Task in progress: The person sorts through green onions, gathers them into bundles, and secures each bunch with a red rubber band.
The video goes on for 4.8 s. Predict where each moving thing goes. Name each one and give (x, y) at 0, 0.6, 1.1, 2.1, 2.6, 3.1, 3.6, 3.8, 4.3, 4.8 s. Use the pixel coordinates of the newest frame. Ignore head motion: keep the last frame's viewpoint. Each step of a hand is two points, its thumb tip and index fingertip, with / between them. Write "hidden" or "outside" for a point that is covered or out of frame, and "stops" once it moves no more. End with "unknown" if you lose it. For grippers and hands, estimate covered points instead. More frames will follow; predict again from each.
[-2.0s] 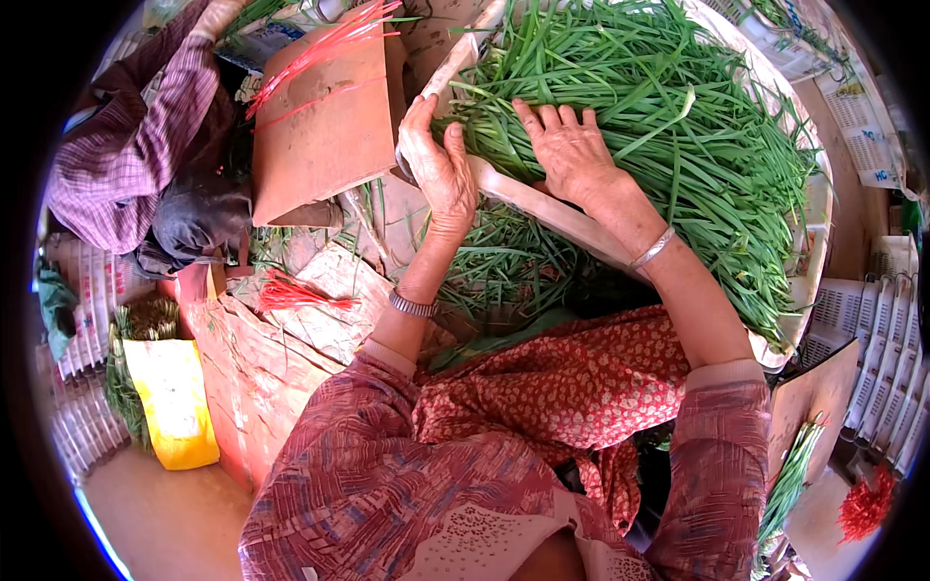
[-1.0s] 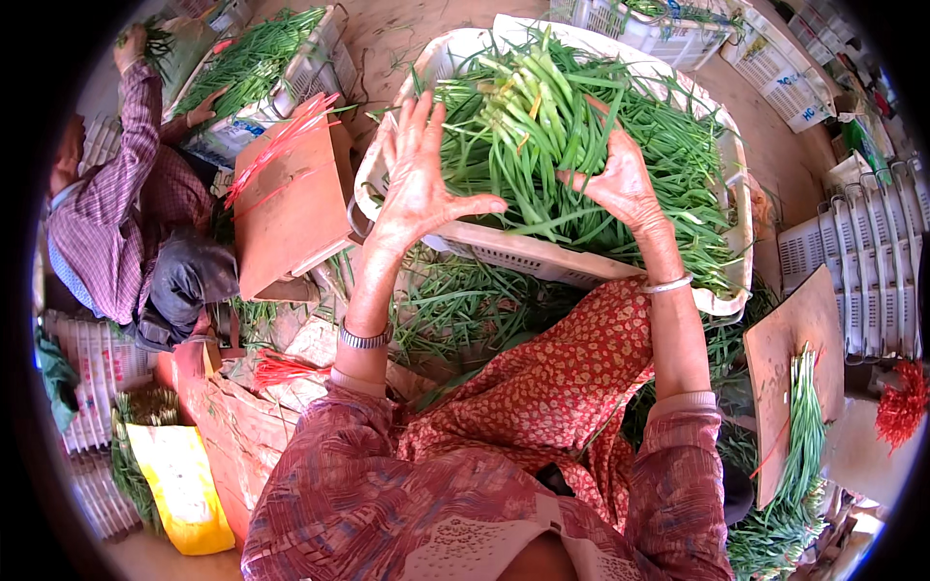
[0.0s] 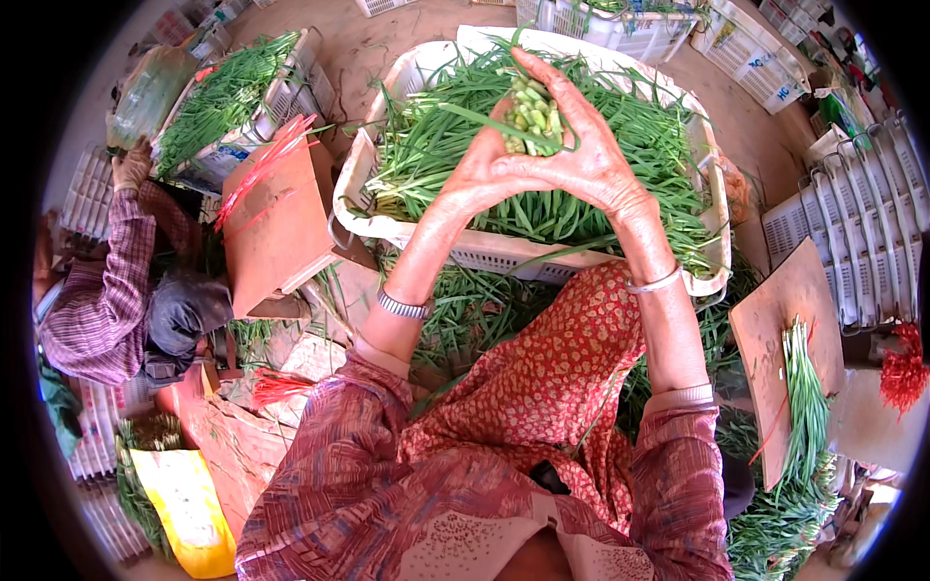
large bunch of green onions: (541, 145) (604, 156) (630, 169) (598, 167) (615, 168) (666, 151) (853, 212) (887, 334) (767, 476) (707, 413)
left hand: (556, 185)/(522, 92) (587, 220)/(550, 104) (605, 169)/(603, 110) (575, 102)/(554, 54) (587, 68)/(585, 53) (520, 240)/(534, 166) (502, 222)/(524, 153) (508, 187)/(516, 142) (823, 439)/(813, 383) (663, 407)/(669, 394)
right hand: (502, 158)/(518, 55) (598, 116)/(611, 86) (632, 126)/(650, 94) (572, 136)/(575, 72) (601, 115)/(619, 93) (712, 88)/(723, 68) unknown

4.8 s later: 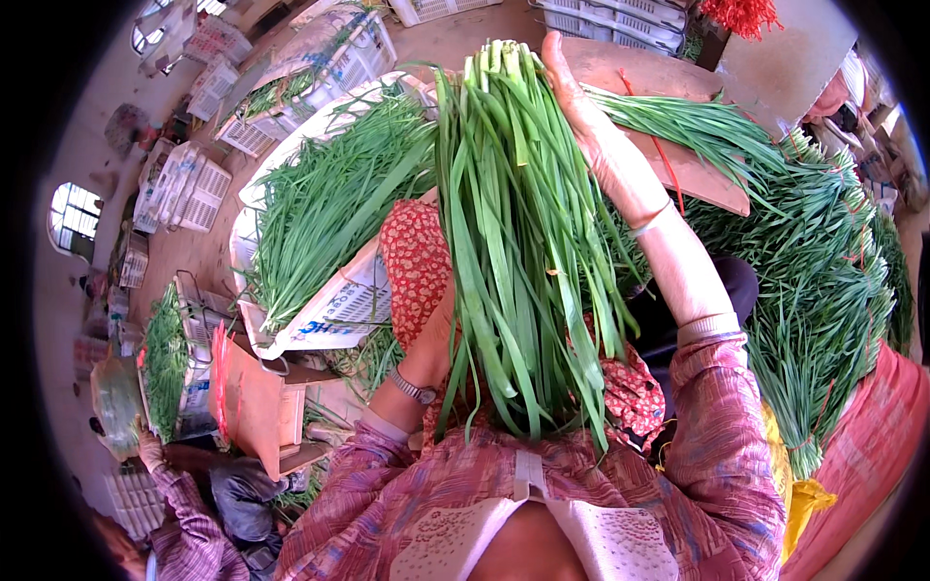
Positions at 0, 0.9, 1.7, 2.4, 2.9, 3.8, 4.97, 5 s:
large bunch of green onions: (516, 225) (458, 90) (379, 192) (401, 219) (404, 219) (435, 226) (439, 251) (437, 252)
left hand: (476, 261)/(517, 249) (460, 178)/(435, 83) (370, 283)/(341, 227) (389, 290)/(374, 231) (397, 287)/(369, 223) (410, 286)/(386, 222) (404, 287)/(404, 231) (404, 287)/(404, 231)
right hand: (556, 38)/(484, 67) (508, 41)/(514, 28) (492, 134)/(482, 98) (635, 160)/(637, 135) (483, 205)/(502, 170) (661, 193)/(668, 185) (505, 185)/(530, 177) (507, 183)/(532, 175)

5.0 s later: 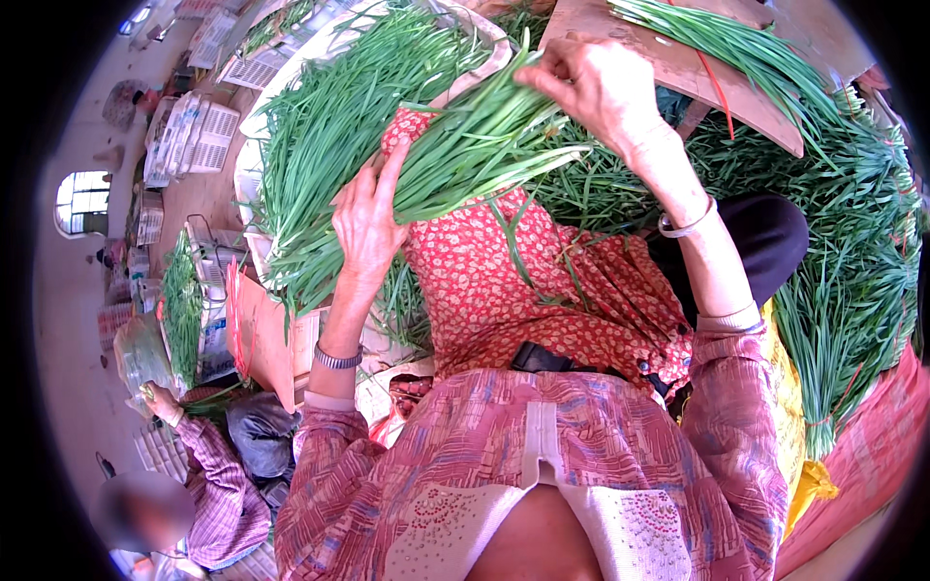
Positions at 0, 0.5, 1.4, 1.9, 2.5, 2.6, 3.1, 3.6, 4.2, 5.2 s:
large bunch of green onions: (443, 163) (450, 164) (469, 174) (466, 184) (457, 163) (456, 162) (432, 127) (432, 122) (424, 128) (426, 129)
left hand: (408, 203)/(401, 141) (414, 208)/(413, 150) (407, 215)/(425, 160) (406, 213)/(427, 157) (408, 204)/(399, 143) (410, 202)/(397, 142) (402, 198)/(377, 141) (403, 199)/(379, 143) (407, 198)/(381, 136) (412, 199)/(380, 131)
right hand: (522, 80)/(553, 73) (589, 91)/(605, 93) (698, 116)/(693, 97) (569, 99)/(587, 97) (577, 137)/(594, 131) (551, 145)/(580, 139) (684, 105)/(687, 90) (534, 61)/(550, 58) (499, 108)/(501, 89) (485, 78)/(499, 61)

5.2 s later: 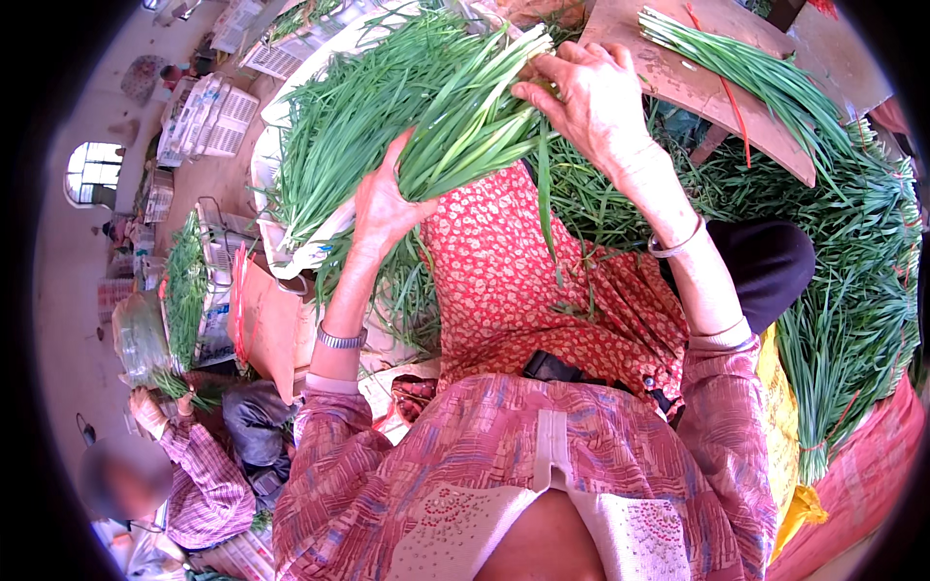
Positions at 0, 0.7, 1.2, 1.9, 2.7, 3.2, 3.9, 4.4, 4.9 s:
large bunch of green onions: (458, 131) (467, 143) (469, 144) (468, 129) (458, 131) (424, 145) (432, 166) stops
left hand: (438, 198)/(412, 128) (444, 202)/(420, 128) (442, 203)/(421, 126) (440, 198)/(413, 131) (438, 203)/(415, 131) (417, 204)/(389, 161) (423, 230)/(412, 183) (427, 231)/(417, 181) (433, 231)/(409, 183)
right hand: (525, 86)/(539, 71) (644, 79)/(644, 61) (510, 71)/(509, 66) (571, 96)/(568, 81) (583, 71)/(595, 66) (686, 124)/(690, 115) (503, 108)/(517, 90) (588, 89)/(611, 57) (560, 93)/(562, 87)

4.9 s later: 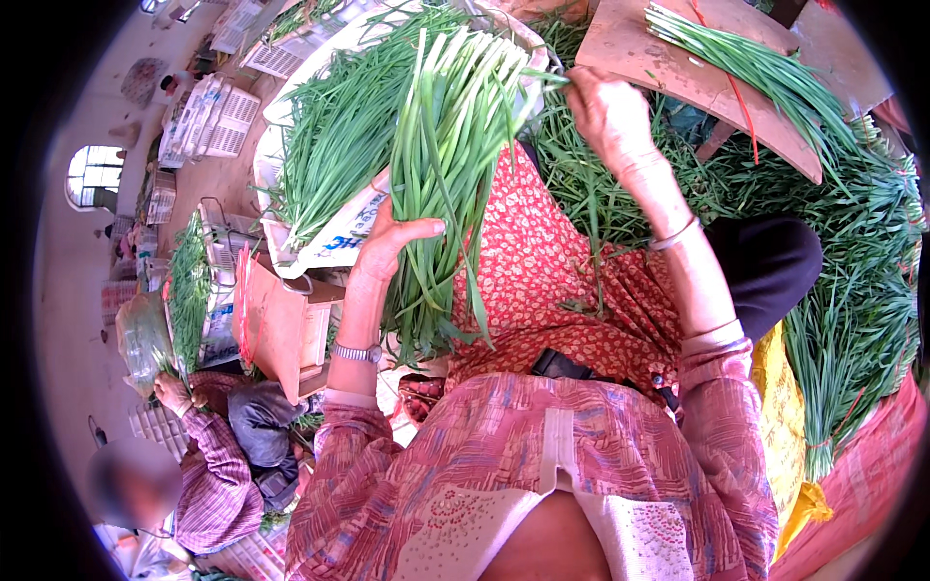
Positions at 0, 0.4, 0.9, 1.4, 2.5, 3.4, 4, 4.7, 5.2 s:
large bunch of green onions: (443, 160) (459, 157) (456, 161) (453, 168) (455, 169) (474, 161) (481, 165) stops
left hand: (440, 228)/(415, 179) (451, 225)/(429, 168) (461, 226)/(432, 166) (460, 238)/(434, 167) (452, 233)/(420, 168) (467, 232)/(438, 166) (467, 230)/(440, 167) (472, 228)/(439, 167) (473, 236)/(443, 168)
right hand: (568, 88)/(570, 82) (681, 90)/(690, 84) (508, 73)/(543, 41) (485, 84)/(490, 74) (700, 102)/(700, 84) (665, 96)/(681, 97) (655, 62)/(668, 60) (513, 143)/(541, 126) (542, 119)/(559, 117)

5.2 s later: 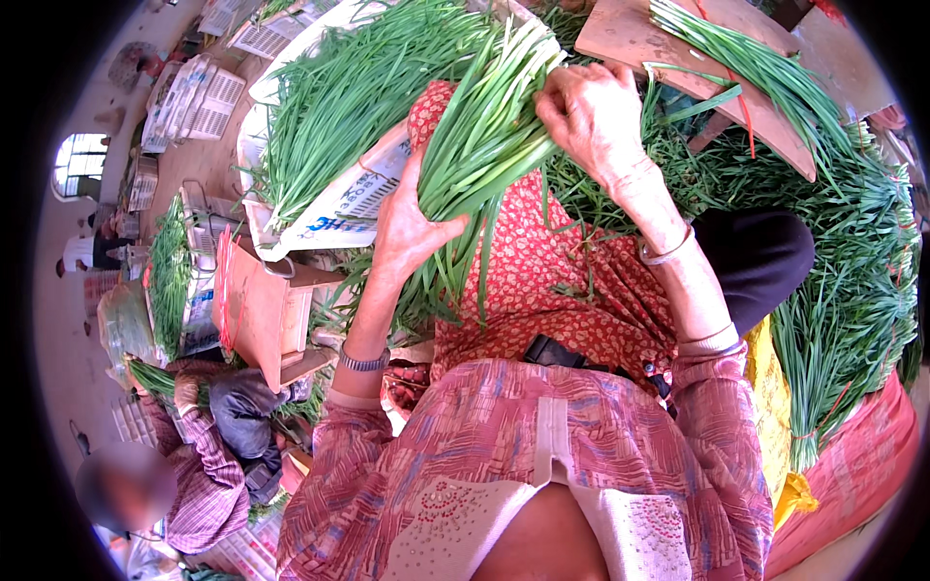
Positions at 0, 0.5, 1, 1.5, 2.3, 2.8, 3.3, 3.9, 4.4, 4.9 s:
large bunch of green onions: (477, 148) (451, 156) (454, 161) (520, 92) (614, 134) (602, 143) (631, 145) (672, 171) (721, 189) (656, 164)
left hand: (465, 217)/(435, 147) (437, 218)/(417, 158) (428, 237)/(430, 185) (528, 139)/(498, 76) (435, 118)/(420, 57) (431, 35)/(440, 25) outside/(536, 3) outside outside (553, 20)/(567, 24)
right hand: (541, 100)/(558, 98) (731, 103)/(737, 99) (570, 52)/(582, 50) (562, 59)/(564, 21) (653, 133)/(604, 121) (647, 138)/(597, 128) (674, 155)/(622, 143) (712, 199)/(652, 178) (764, 206)/(709, 141) (699, 170)/(636, 143)

